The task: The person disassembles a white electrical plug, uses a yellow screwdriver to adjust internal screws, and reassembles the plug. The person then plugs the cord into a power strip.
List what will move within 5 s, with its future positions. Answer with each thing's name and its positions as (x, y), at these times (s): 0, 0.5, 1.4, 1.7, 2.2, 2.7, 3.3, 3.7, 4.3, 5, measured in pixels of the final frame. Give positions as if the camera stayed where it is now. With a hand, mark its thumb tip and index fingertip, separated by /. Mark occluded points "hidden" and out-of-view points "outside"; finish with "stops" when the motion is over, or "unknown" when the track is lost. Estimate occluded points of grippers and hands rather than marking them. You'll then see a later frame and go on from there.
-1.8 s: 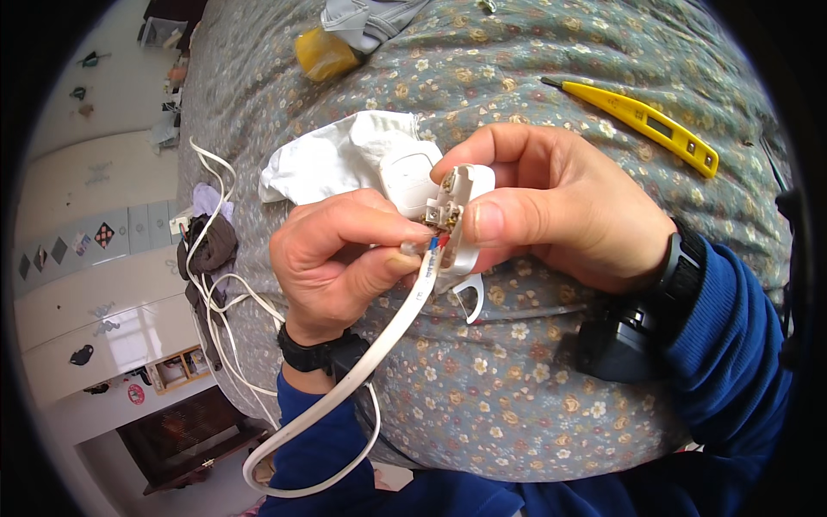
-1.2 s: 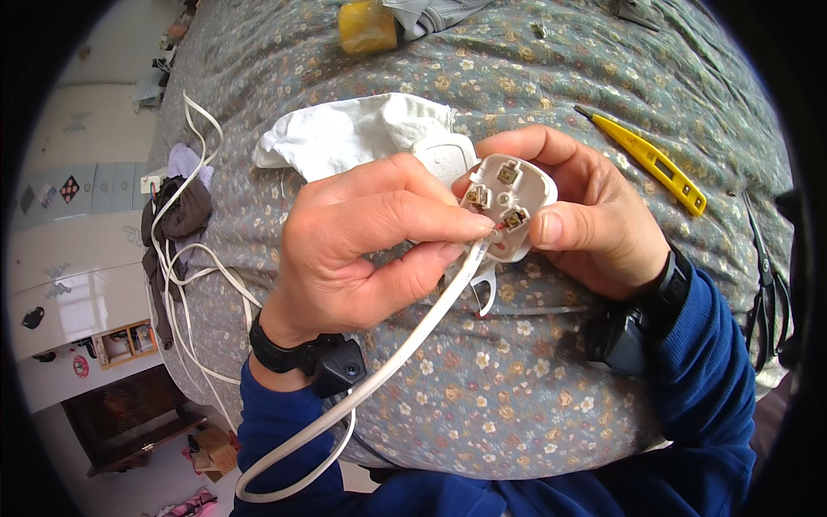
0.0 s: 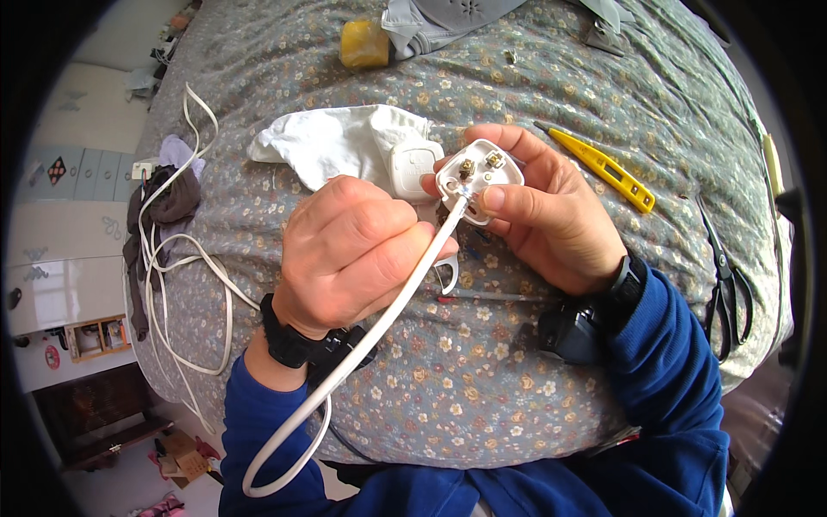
white three-pin plug body: (479, 180) (474, 187) (486, 177) (488, 173) (492, 166) (483, 187) (485, 185) (487, 184) (493, 187) (468, 168)
white power cord: (359, 352) (350, 359) (331, 323) (319, 343) (318, 360) (322, 317) (250, 323) (414, 379) (392, 362) (380, 350)
left hand: (442, 244)/(435, 233) (449, 262)/(449, 237) (446, 229)/(443, 179) (251, 203)/(287, 163) (439, 201)/(436, 170) (409, 246)/(417, 198) (575, 83)/(536, 18) (474, 232)/(450, 145) (462, 260)/(473, 191) (368, 226)/(366, 223)
right hand: (488, 196)/(464, 134) (486, 205)/(460, 137) (491, 195)/(462, 144) (485, 194)/(460, 135) (484, 195)/(473, 130) (471, 215)/(458, 147) (481, 173)/(478, 119) (485, 208)/(465, 147) (492, 216)/(466, 156) (453, 190)/(445, 144)

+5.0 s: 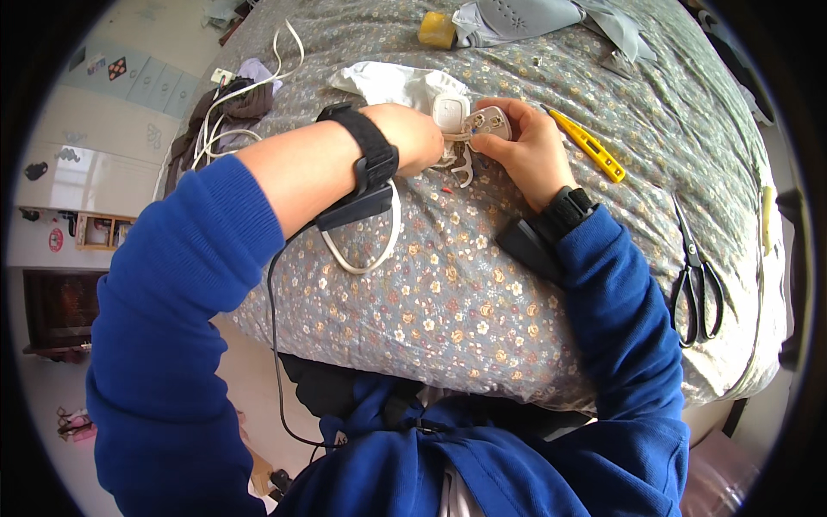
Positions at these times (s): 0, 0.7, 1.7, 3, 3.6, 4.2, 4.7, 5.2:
white power cord: (381, 260) (375, 149) (331, 145) (336, 140) (334, 137) (342, 136) (330, 145) (330, 148)
left hand: (404, 154)/(402, 155) (354, 150)/(341, 149) (473, 139)/(487, 127) (473, 131)/(479, 124) (475, 131)/(476, 130) (471, 128)/(475, 130) (465, 118)/(476, 128) (479, 123)/(485, 137)
right hand: (474, 139)/(476, 109) (478, 137)/(471, 109) (489, 141)/(504, 87) (483, 145)/(495, 103) (481, 150)/(495, 101) (487, 150)/(497, 100) (492, 146)/(484, 104) (483, 137)/(482, 124)

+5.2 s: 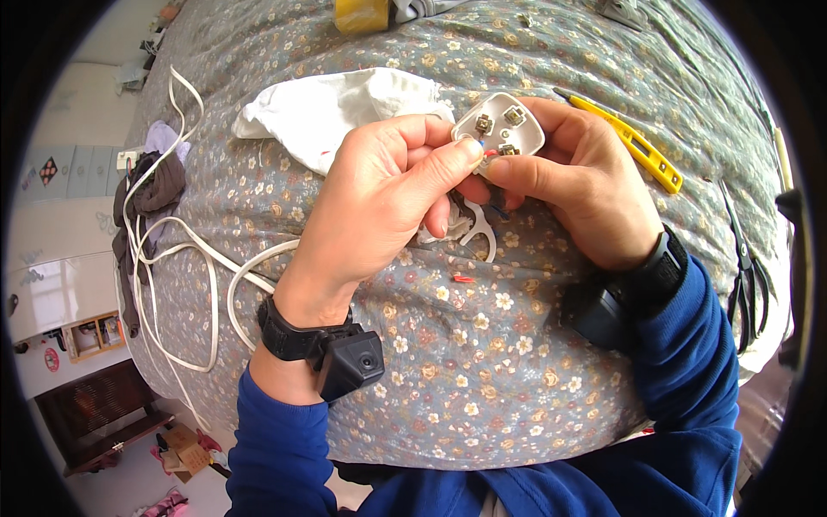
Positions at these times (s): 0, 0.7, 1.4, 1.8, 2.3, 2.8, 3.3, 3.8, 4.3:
white three-pin plug body: (499, 132) (499, 134) (500, 134) (503, 139) (507, 137) (512, 141) (526, 134) (522, 133) (543, 134)
white plug cover: hidden hidden hidden hidden hidden (427, 115) (427, 115) (424, 135) (512, 140)
left hand: (478, 145)/(485, 160) (480, 145)/(486, 162) (477, 147)/(486, 165) (466, 139)/(483, 176) (436, 134)/(478, 164) (447, 139)/(485, 158) (383, 97)/(382, 91) (437, 157)/(411, 98) (489, 187)/(498, 91)
right hand: (491, 170)/(476, 139) (491, 166)/(487, 157) (492, 166)/(482, 151) (489, 166)/(483, 155) (492, 162)/(483, 145) (500, 174)/(487, 140) (507, 169)/(498, 130) (503, 164)/(499, 136) (498, 159)/(490, 138)

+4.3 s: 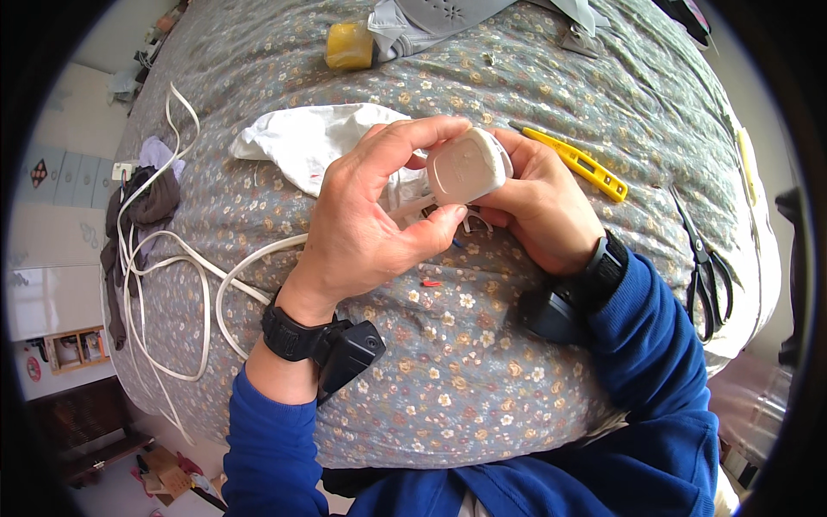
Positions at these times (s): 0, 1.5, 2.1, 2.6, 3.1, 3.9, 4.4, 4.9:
white three-pin plug body: (498, 160) (481, 163) (484, 170) (484, 175) (484, 176) (452, 168) (478, 162) (465, 162)
white plug cover: (465, 167) (446, 159) (460, 157) (470, 162) (472, 162) (478, 161) (483, 172) (477, 181)
left hand: (452, 206)/(458, 127) (443, 200)/(432, 134) (460, 205)/(445, 135) (464, 203)/(454, 134) (471, 201)/(453, 134) (464, 209)/(461, 131) (453, 196)/(464, 138) (475, 235)/(432, 183)
right hand: (459, 183)/(454, 165) (486, 127)/(453, 153) (488, 126)/(453, 155) (496, 116)/(455, 151) (488, 126)/(454, 154) (477, 136)/(449, 160) (499, 128)/(462, 149) (504, 160)/(462, 156)

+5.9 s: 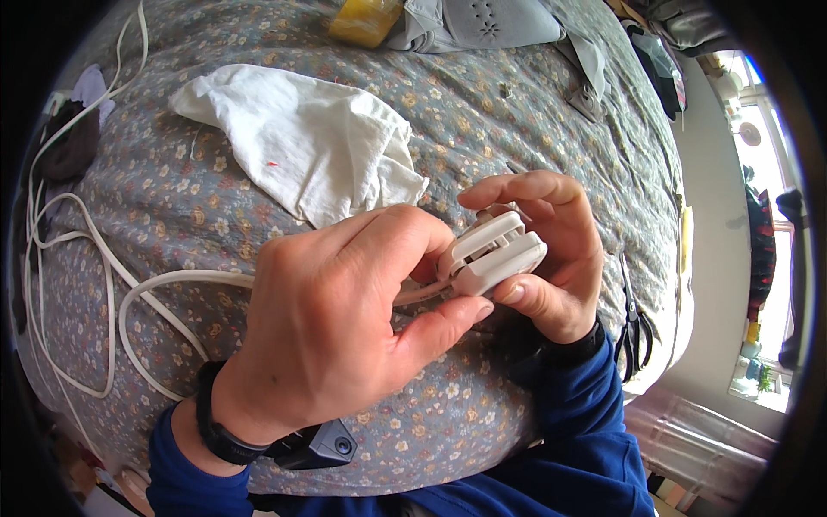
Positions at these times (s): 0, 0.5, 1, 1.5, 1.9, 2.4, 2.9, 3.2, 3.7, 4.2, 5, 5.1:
white three-pin plug body: (481, 239) (490, 228) (485, 225) (487, 223) (489, 224) (484, 227) (474, 229) (473, 230) (481, 235) (485, 257) (447, 220) (448, 219)
white plug cover: (501, 264) (511, 265) (506, 260) (507, 255) (507, 258) (502, 258) (493, 256) (491, 255) (498, 263) (496, 277) (485, 224) (505, 229)
left hand: (468, 303)/(442, 254) (449, 266)/(439, 247) (450, 264)/(433, 248) (448, 262)/(443, 253) (447, 259)/(442, 251) (490, 328)/(447, 254) (481, 305)/(438, 251) (480, 305)/(434, 251) (476, 304)/(437, 261) (468, 310)/(438, 270) (440, 255)/(482, 199) (432, 259)/(517, 233)
right hand: (505, 308)/(507, 191) (522, 293)/(542, 215) (530, 267)/(535, 207) (530, 260)/(533, 203) (530, 263)/(536, 204) (521, 273)/(530, 210) (520, 267)/(520, 223) (518, 260)/(519, 222) (513, 294)/(490, 205) (516, 311)/(498, 235) (513, 216)/(475, 195) (516, 207)/(476, 193)

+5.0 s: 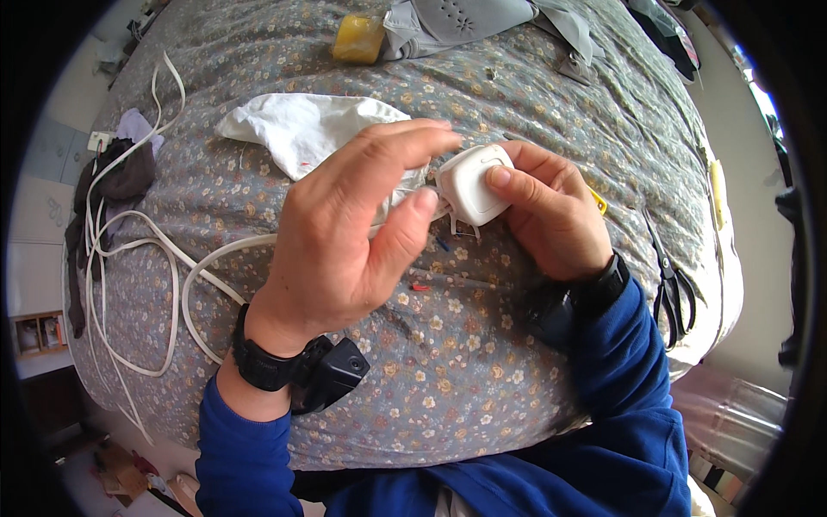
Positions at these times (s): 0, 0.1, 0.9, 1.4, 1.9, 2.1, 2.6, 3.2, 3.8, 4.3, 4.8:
white three-pin plug body: (446, 185) (446, 184) (448, 172) (459, 199) (462, 206) (462, 207) (461, 210) (461, 211) (466, 219) (469, 238) (465, 233)
white plug cover: (479, 184) (495, 183) (448, 138) (458, 160) hidden hidden hidden hidden hidden (453, 194) (455, 193)
white power cord: (222, 251) (226, 252) (223, 274) (224, 276) (218, 274) (219, 273) (221, 271) (225, 269) (227, 270) (239, 264) (242, 261)
left hand: (437, 209)/(456, 155) (436, 218)/(491, 176) (421, 181)/(417, 143) (437, 198)/(440, 170) (438, 214)/(442, 183) (435, 202)/(446, 179) (397, 179)/(433, 180) (423, 202)/(441, 179) (429, 211)/(446, 187) (432, 240)/(449, 192) (445, 246)/(451, 196)
right hand: (498, 170)/(470, 162) (502, 163)/(472, 161) (496, 177)/(454, 149) (494, 179)/(464, 182) (498, 178)/(470, 188) (492, 180)/(469, 194) (488, 179)/(465, 195) (488, 182)/(467, 196) (490, 181)/(459, 204) (511, 203)/(469, 213) (503, 208)/(473, 214)

